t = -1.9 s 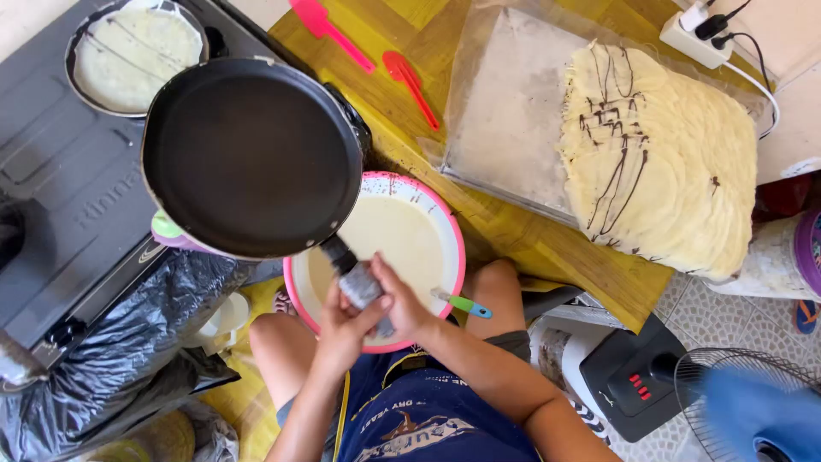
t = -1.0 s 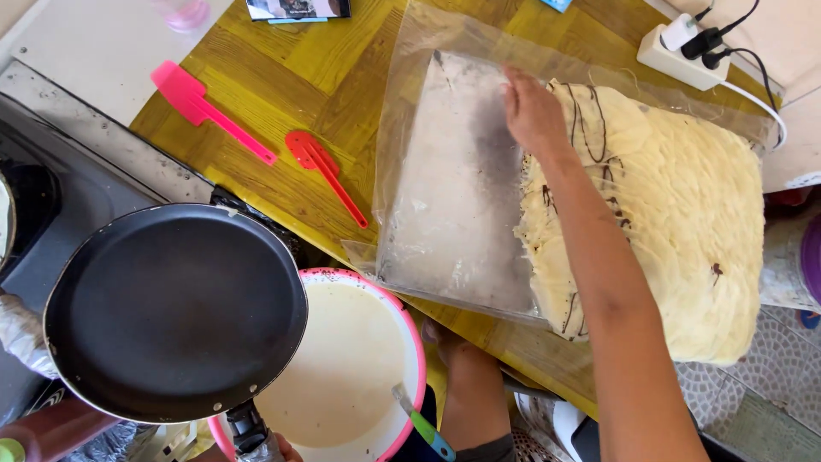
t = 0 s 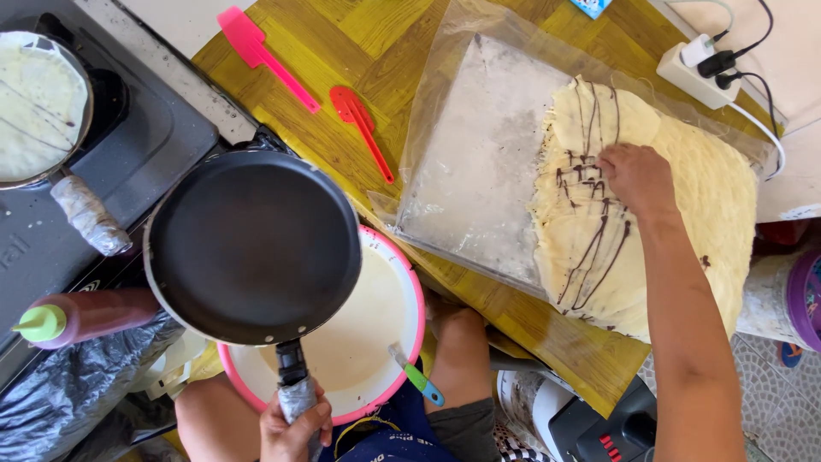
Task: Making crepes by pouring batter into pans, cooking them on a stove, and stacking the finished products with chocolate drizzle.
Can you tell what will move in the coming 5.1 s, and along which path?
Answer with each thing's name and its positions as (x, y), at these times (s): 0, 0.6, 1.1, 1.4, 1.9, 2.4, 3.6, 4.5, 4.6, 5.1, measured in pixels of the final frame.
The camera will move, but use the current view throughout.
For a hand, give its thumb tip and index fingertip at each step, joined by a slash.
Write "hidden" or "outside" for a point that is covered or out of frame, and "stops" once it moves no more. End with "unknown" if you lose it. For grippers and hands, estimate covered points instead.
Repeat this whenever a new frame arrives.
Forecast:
black frying pan with wrapped handle: (253, 248) (6, 401) outside (271, 415) (276, 401) outside (270, 351) (253, 319) (267, 326) (323, 358)
chocolate squeeze bottle with green cap: (90, 316) (129, 365) (161, 405) (318, 361) (378, 411) (98, 332) (91, 343) stops
ladle with green and blue handle: (413, 372) (413, 372) (413, 372) (413, 372) (413, 372) (413, 372) (380, 325) (339, 364) (338, 364) (373, 312)
left hand: (326, 411)/(319, 390) outside outside outside outside outside (279, 390)/(279, 405) (313, 382)/(328, 388) (312, 381)/(330, 392) (319, 412)/(318, 422)
right hand: (602, 158)/(603, 158) (286, 319)/(262, 267) (192, 390)/(170, 323) (354, 365)/(340, 316) (379, 417)/(388, 352) (130, 339)/(120, 287) (442, 366)/(433, 338) (433, 404)/(402, 392) (426, 402)/(401, 388) (435, 357)/(430, 326)

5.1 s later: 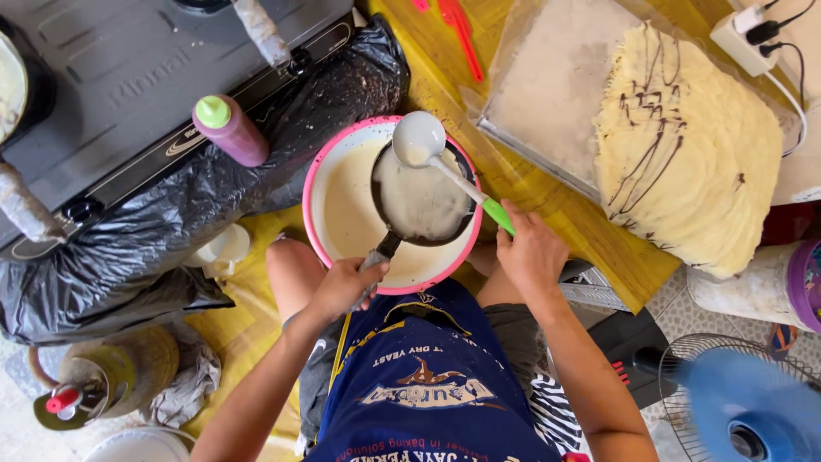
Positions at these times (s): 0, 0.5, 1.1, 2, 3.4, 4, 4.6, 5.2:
black frying pan with wrapped handle: (425, 190) (382, 185) (378, 195) outside outside stops
black frying pan with wrapped handle: hidden hidden hidden outside (618, 13) (5, 305) (407, 211) (439, 209)
chocolate squeeze bottle with green cap: (232, 131) (232, 131) (232, 131) (232, 131) (232, 131) (246, 121) (450, 247) (512, 260)
ladle with green and blue handle: (459, 180) (485, 201) (450, 248) (477, 252) stops
thin crepe with chocolate lines: hidden hidden hidden outside (646, 74) stops
left hand: (383, 267)/(376, 281) (351, 263)/(331, 268) (327, 262)/(314, 265) (293, 68)/(305, 89) (434, 235)/(435, 220) (182, 372)/(205, 401) (378, 309)/(369, 323) (403, 306)/(393, 319)
right hand: (502, 232)/(505, 203) (523, 243)/(524, 219) (473, 263)/(468, 262) outside (588, 132)/(598, 136) (226, 165)/(270, 97) (440, 269)/(449, 223) (487, 269)/(518, 238)

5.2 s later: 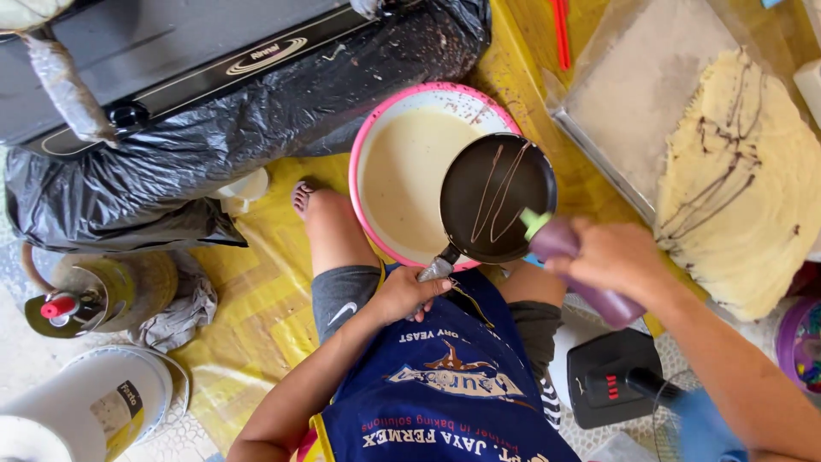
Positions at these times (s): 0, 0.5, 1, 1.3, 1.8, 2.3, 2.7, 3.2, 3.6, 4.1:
black frying pan with wrapped handle: (498, 198) (95, 179) (411, 172) (428, 166) (428, 152) (418, 142) (453, 117) (489, 185) (488, 177) (468, 174)
chocolate squeeze bottle with green cap: (577, 266) (325, 65) (302, 70) stops
ladle with green and blue handle: (528, 248) (528, 248) (491, 236) (521, 208) (509, 200) (527, 151) (520, 192) (542, 182) (562, 175) (490, 242)
left hand: (447, 287)/(432, 297) (247, 306)/(244, 310) (379, 272)/(364, 299) (386, 247)/(360, 248) (386, 210)/(373, 232) (375, 220)/(384, 245) (425, 225)/(424, 241) (432, 256)/(416, 269) (427, 255)/(414, 268) (384, 241)/(354, 239)
right hand: (546, 269)/(576, 243) (310, 104)/(340, 44) (506, 245)/(509, 242) (549, 217)/(550, 215) (548, 237)/(546, 212) (566, 210)/(562, 184) (577, 251)/(567, 225) (564, 245)/(577, 218) (579, 246)/(597, 223) (517, 265)/(511, 251)

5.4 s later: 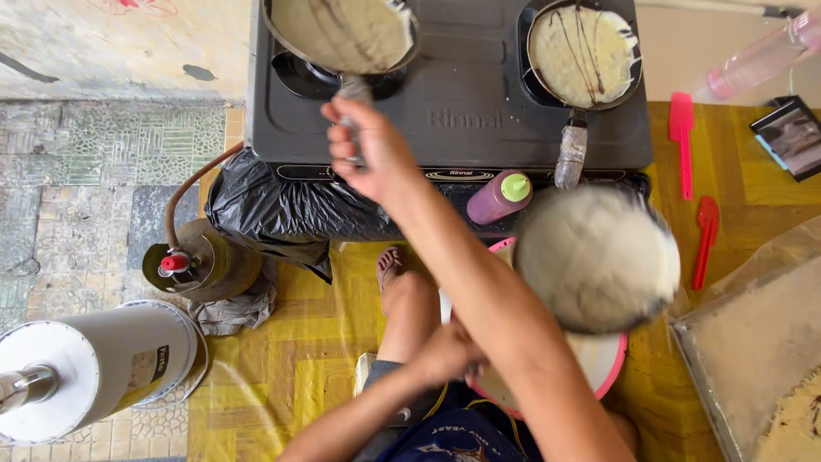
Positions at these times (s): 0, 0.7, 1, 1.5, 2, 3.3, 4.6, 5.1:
black frying pan with wrapped handle: (597, 259) (413, 56) hidden hidden hidden hidden hidden hidden
black frying pan with wrapped handle: (341, 23) (716, 284) outside outside outside outside outside outside
thin crepe with chocolate lines: (341, 23) (730, 288) outside outside outside (787, 406) (820, 416) outside
left hand: (492, 338)/(481, 353) (339, 121)/(356, 135) (309, 152)/(338, 174) (356, 254)/(376, 286) (465, 340)/(460, 359) (795, 377)/outside (793, 400)/(803, 374) (650, 341)/(655, 325)
right hand: (341, 107)/(331, 114) (734, 448)/(698, 392) outside outside outside (810, 405)/(816, 409) outside (762, 403)/(764, 405)

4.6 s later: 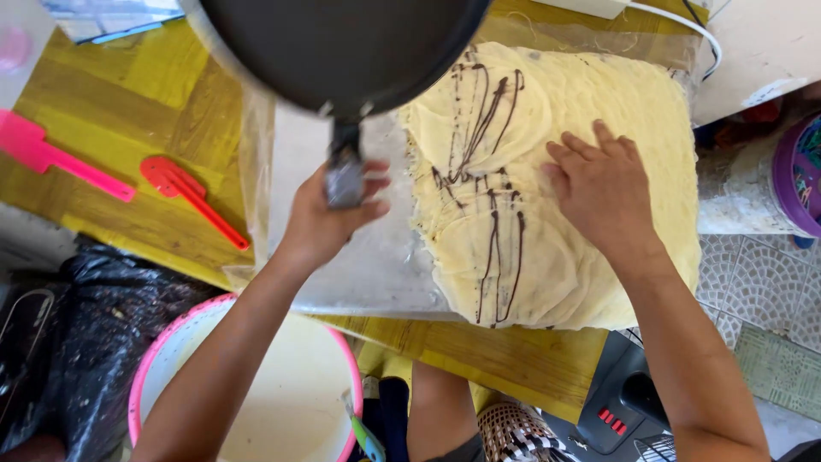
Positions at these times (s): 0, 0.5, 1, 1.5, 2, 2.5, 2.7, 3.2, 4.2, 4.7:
black frying pan with wrapped handle: (340, 26) (66, 179) (32, 257) outside outside (341, 406) (346, 401) (202, 431) (262, 419) (253, 389)
chocolate squeeze bottle with green cap: outside outside outside outside (96, 451) (338, 424) outside outside (88, 426) (88, 426)
ladle with green and blue handle: (362, 432) (362, 432) (362, 432) (362, 432) (362, 432) (362, 432) (362, 432) (362, 432) (410, 315) (386, 341)
thin crepe with chocolate lines: (481, 113) (510, 102) (515, 99) (511, 83) stops
left hand: (390, 210)/(374, 167) (255, 361)/(242, 341) (250, 415)/(236, 387) outside outside outside outside outside outside outside
right hand: (543, 167)/(545, 145) (461, 151)/(467, 146) (468, 139)/(472, 133) (331, 302)/(321, 278) (122, 430)/(112, 379) (386, 419)/(366, 368) outside/(390, 395) outside/(251, 400) (420, 336)/(421, 332) (451, 399)/(432, 373)

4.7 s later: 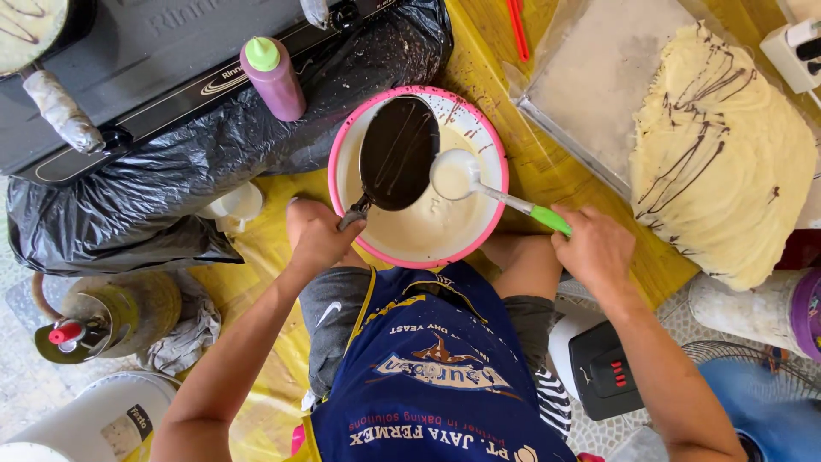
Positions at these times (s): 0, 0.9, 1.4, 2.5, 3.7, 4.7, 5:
black frying pan with wrapped handle: hidden hidden hidden hidden outside (732, 89) (723, 100)
black frying pan with wrapped handle: (399, 153) (405, 119) (468, 172) (427, 166) outside outside outside
ladle with green and blue handle: (498, 196) (483, 168) (513, 163) (473, 233) (482, 246) stops
thin crepe with chocolate lines: hidden hidden hidden hidden outside (695, 79) (695, 79)
left hand: (366, 219)/(343, 231) (402, 228)/(408, 243) (424, 237)/(411, 256) (353, 239)/(331, 241) (352, 78)/(361, 94) (337, 155)/(390, 191) (364, 189)/(395, 219)
right hand: (558, 235)/(555, 212) (555, 230)/(544, 204) (547, 228)/(556, 201) (498, 257)/(491, 243) outside (711, 204)/(752, 168) (726, 203)/(759, 168)

